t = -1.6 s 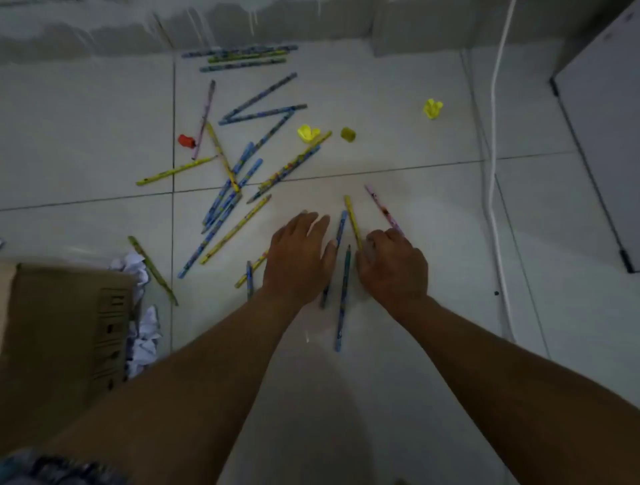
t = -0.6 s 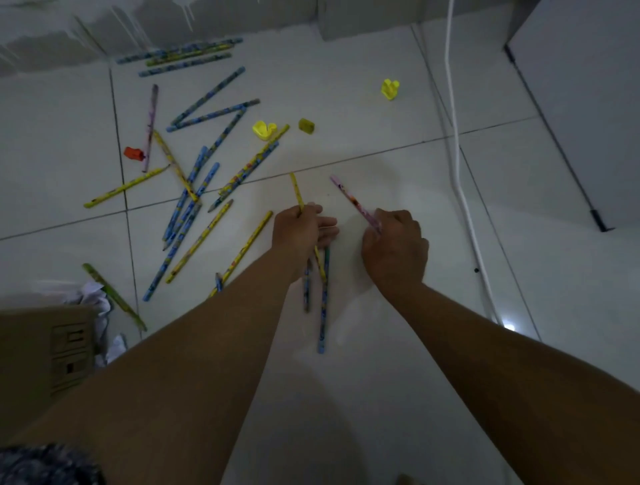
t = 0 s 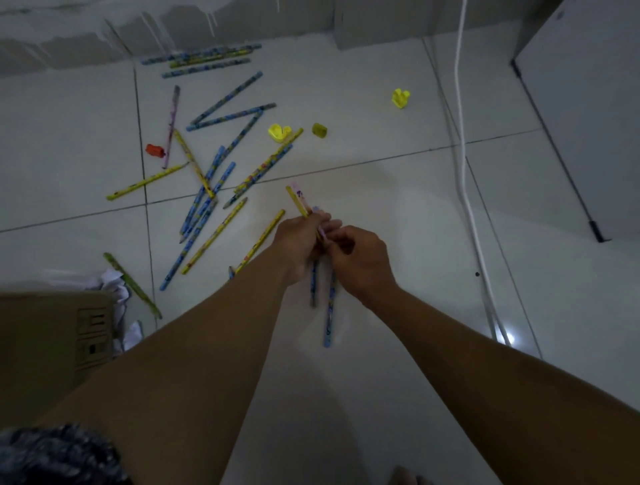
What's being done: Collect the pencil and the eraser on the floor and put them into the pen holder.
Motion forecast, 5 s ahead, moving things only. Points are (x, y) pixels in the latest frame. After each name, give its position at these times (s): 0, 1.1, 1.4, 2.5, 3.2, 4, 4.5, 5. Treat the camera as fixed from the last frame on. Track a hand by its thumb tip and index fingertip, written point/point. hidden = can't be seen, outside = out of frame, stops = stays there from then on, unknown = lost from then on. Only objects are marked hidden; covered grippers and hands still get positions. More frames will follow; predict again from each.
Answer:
yellow pencil: (308, 218) (261, 292) (259, 277) (179, 306) hidden hidden hidden hidden
pink pencil: (320, 230) (264, 287) (260, 276) (181, 298) hidden hidden hidden hidden
blue pencil with teal tip: (331, 295) (276, 248) (256, 261) (171, 284) (170, 292) (165, 284) (173, 244) (136, 160)
blue pencil: (315, 260) (315, 260) (311, 259) (192, 299) hidden hidden hidden hidden
blue pencil: (232, 273) (232, 273) (232, 273) (232, 273) (209, 305) (171, 319) hidden hidden
yellow pencil: (257, 245) (257, 245) (257, 245) (257, 245) (257, 245) (253, 267) (207, 256) (165, 202)
left hand: (324, 212)/(333, 220) (288, 250)/(286, 262) (263, 257)/(278, 261) (181, 256)/(193, 285) (194, 262)/(198, 289) (171, 254)/(190, 273) (193, 209)/(204, 233) (139, 127)/(152, 159)
right hand: (326, 238)/(323, 239) (272, 227)/(270, 232) (305, 244)/(312, 243) (224, 295)/(234, 278) (223, 298)/(228, 296) (254, 269)/(253, 269) (211, 248)/(209, 247) (196, 183)/(204, 167)

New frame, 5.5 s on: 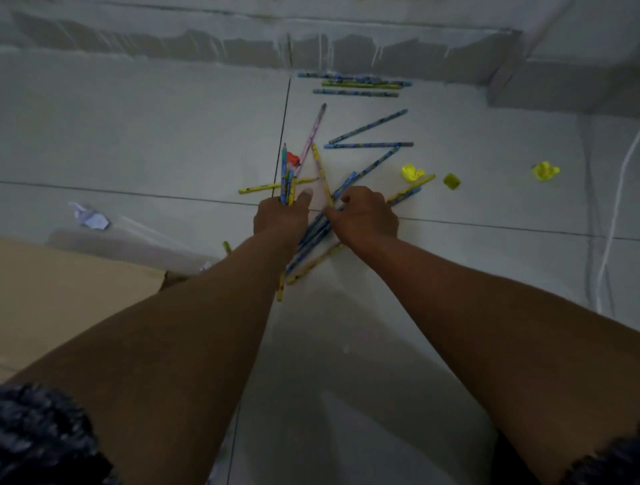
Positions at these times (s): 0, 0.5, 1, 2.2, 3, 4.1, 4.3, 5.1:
blue pencil with teal tip: (284, 203) (257, 205) (177, 170) (219, 190) (278, 195) (300, 191) (302, 190) (318, 200)
yellow pencil: (324, 182) (287, 179) (193, 174) hidden hidden hidden hidden hidden
yellow-green pencil: (228, 249) (228, 249) (228, 249) (279, 227) (295, 217) hidden hidden hidden
yellow pencil: (320, 260) (320, 260) (320, 260) (320, 260) (334, 253) (329, 198) hidden hidden
blue pencil: (392, 202) (392, 202) (392, 202) (392, 202) (392, 202) (392, 202) (392, 202) (377, 214)
left hand: (312, 184)/(301, 209) (294, 176)/(284, 207) (196, 148)/(202, 177) (269, 166)/(249, 196) (298, 171)/(299, 201) (319, 165)/(329, 188) (325, 166)/(336, 186) (341, 186)/(333, 215)
right hand: (326, 202)/(342, 200) (303, 215)/(307, 220) (242, 233)/(246, 243) (260, 209)/(268, 206) (343, 242)/(338, 241) (379, 195)/(352, 194) (378, 185)/(354, 190) (369, 220)/(369, 218)

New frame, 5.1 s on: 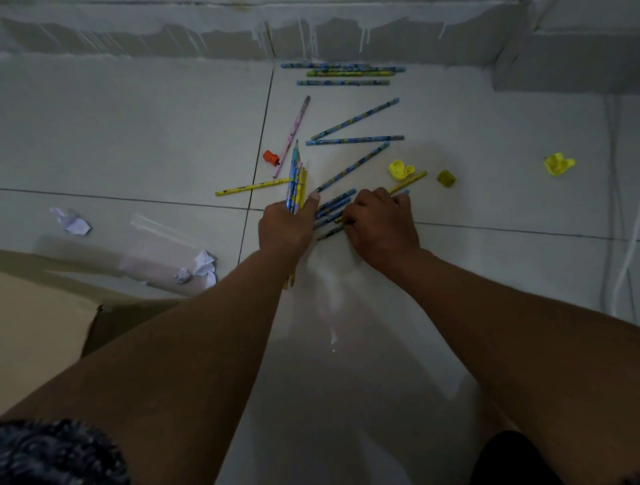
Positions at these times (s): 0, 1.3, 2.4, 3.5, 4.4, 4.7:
blue pencil with teal tip: (291, 203) (291, 197) (231, 210) (244, 204) (210, 216) (228, 216)
blue pencil: (363, 215) (310, 235) hidden hidden hidden hidden
yellow pencil: (391, 192) (382, 200) (273, 237) hidden hidden hidden
blue pencil: (325, 222) (325, 222) (325, 222) (293, 217) (227, 239) hidden
blue pencil: (325, 214) (325, 214) (325, 214) (325, 214) (313, 228) (311, 217)
left hand: (316, 187)/(308, 219) (312, 181)/(313, 199) (261, 194)/(261, 210) (287, 176)/(276, 203) (232, 191)/(233, 218) (273, 190)/(256, 221)
right hand: (350, 223)/(351, 220) (378, 218)/(368, 204) (309, 218)/(305, 215) (288, 208)/(286, 210) (311, 228)/(308, 227) (306, 226)/(308, 225)

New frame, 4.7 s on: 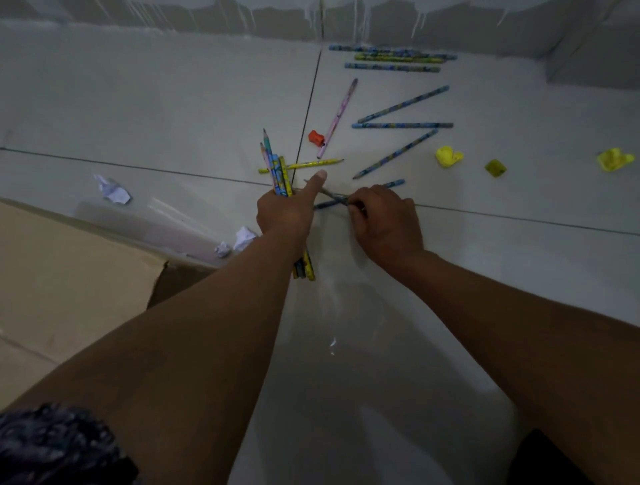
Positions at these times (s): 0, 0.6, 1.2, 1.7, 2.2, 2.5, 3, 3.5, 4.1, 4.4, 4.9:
blue pencil with teal tip: (278, 190) (288, 185) (305, 173) (336, 118) (374, 85) (336, 106) (302, 132) (266, 141) (232, 164) (236, 164) (283, 126)
blue pencil: (348, 202) (334, 211) (332, 213) hidden hidden hidden hidden hidden hidden hidden hidden
blue pencil: (358, 196) (358, 196) (359, 194) (373, 135) (397, 128) (361, 153) hidden hidden hidden hidden hidden
blue pencil: (395, 154) (395, 154) (395, 154) (395, 154) (395, 154) (395, 154) (390, 160) (305, 138) (266, 182) hidden hidden
yellow pencil: (302, 165) (302, 165) (302, 165) (302, 165) (302, 165) (302, 165) (302, 165) (302, 165) (298, 164) (306, 161) (323, 124)
left hand: (326, 165)/(304, 197) (316, 173)/(314, 191) (320, 158)/(323, 176) (363, 94)/(358, 123) (420, 54)/(385, 91) (354, 91)/(359, 102) (341, 108)/(327, 139) (308, 100)/(298, 143) (251, 143)/(258, 157) (269, 130)/(262, 162) (312, 94)/(308, 127)
right hand: (353, 206)/(353, 205) (352, 198)/(351, 197) (359, 181)/(356, 183) (401, 123)/(396, 129) (437, 92)/(433, 100) (418, 130)/(404, 125) (402, 149)/(394, 151) (316, 139)/(314, 138) (309, 163)/(304, 160) (309, 159)/(308, 166) (332, 122)/(329, 129)

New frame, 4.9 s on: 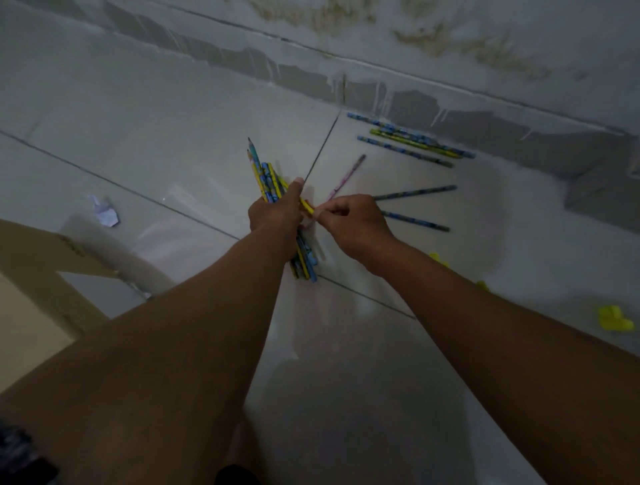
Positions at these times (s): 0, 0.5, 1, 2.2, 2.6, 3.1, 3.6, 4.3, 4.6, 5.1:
blue pencil with teal tip: (270, 198) (322, 183) (314, 189) (297, 195) (307, 192) (296, 179) (280, 182) (268, 185) (286, 177) (326, 167)
yellow pencil: (308, 207) (352, 206) hidden hidden hidden hidden hidden hidden hidden hidden
blue pencil: (404, 218) (404, 218) (387, 216) (316, 224) hidden hidden hidden hidden hidden hidden
blue pencil: (412, 193) (412, 193) (412, 193) (404, 205) (378, 209) (343, 197) (317, 209) (307, 207) hidden hidden
pink pencil: (341, 185) (341, 185) (341, 185) (341, 185) (341, 185) (341, 185) (341, 185) (349, 205) (369, 211) (369, 178)
left hand: (305, 174)/(297, 201) (342, 180)/(342, 187) (368, 171)/(339, 197) (330, 192)/(324, 206) (362, 180)/(333, 199) (344, 165)/(334, 180) (314, 172)/(308, 188) (298, 179)/(298, 188) (339, 163)/(318, 183) (372, 153)/(354, 174)
right hand: (317, 209)/(314, 213) (405, 212)/(402, 204) (392, 216)/(386, 214) (401, 218)/(387, 208) (378, 211)/(374, 209) (350, 213)/(350, 215) (342, 206)/(333, 206) (342, 212)/(337, 209) (373, 208)/(372, 209) (381, 182)/(378, 172)

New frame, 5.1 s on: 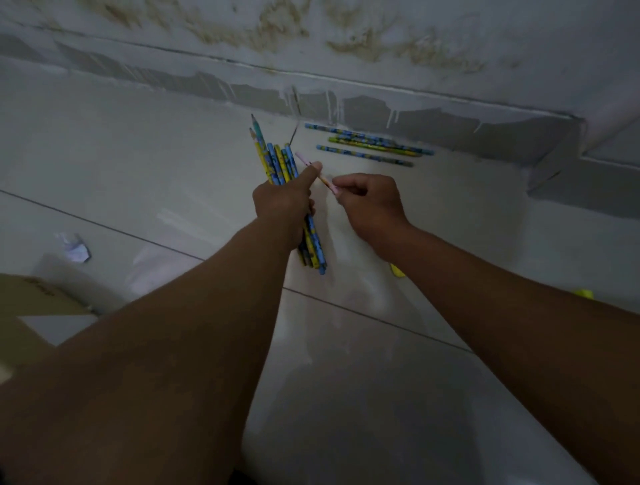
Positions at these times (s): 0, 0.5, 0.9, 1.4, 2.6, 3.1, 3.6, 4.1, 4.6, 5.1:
blue pencil with teal tip: (277, 182) (306, 167) (295, 151) (293, 158) (298, 141) (297, 155) (302, 152) (305, 158) (299, 167) (295, 163)
pink pencil: (330, 186) (343, 182) (332, 184) (321, 199) (321, 189) (319, 193) (328, 177) hidden hidden hidden
blue pencil: (365, 156) (365, 156) (365, 156) (362, 171) (316, 178) hidden hidden hidden hidden hidden
yellow pencil: (374, 147) (374, 147) (374, 147) (374, 147) (374, 147) (375, 162) (342, 173) (338, 175) (329, 187) hidden
blue pencil: (388, 145) (388, 145) (388, 145) (388, 145) (388, 145) (388, 145) (388, 145) (388, 145) (368, 163) (334, 168)
left hand: (322, 164)/(306, 186) (341, 157)/(335, 172) (320, 148)/(321, 153) (340, 147)/(322, 164) (334, 142)/(322, 152) (335, 149)/(318, 163) (352, 136)/(334, 158) (339, 150)/(337, 162) (337, 161)/(327, 169) (337, 139)/(327, 168)
right hand: (337, 190)/(334, 181) (348, 189)/(347, 181) (376, 170)/(373, 158) (372, 170)/(368, 172) (385, 162)/(384, 144) (389, 161)/(389, 155) (346, 175)/(342, 180) (381, 167)/(387, 150) (388, 171)/(383, 164) (338, 174)/(335, 177)

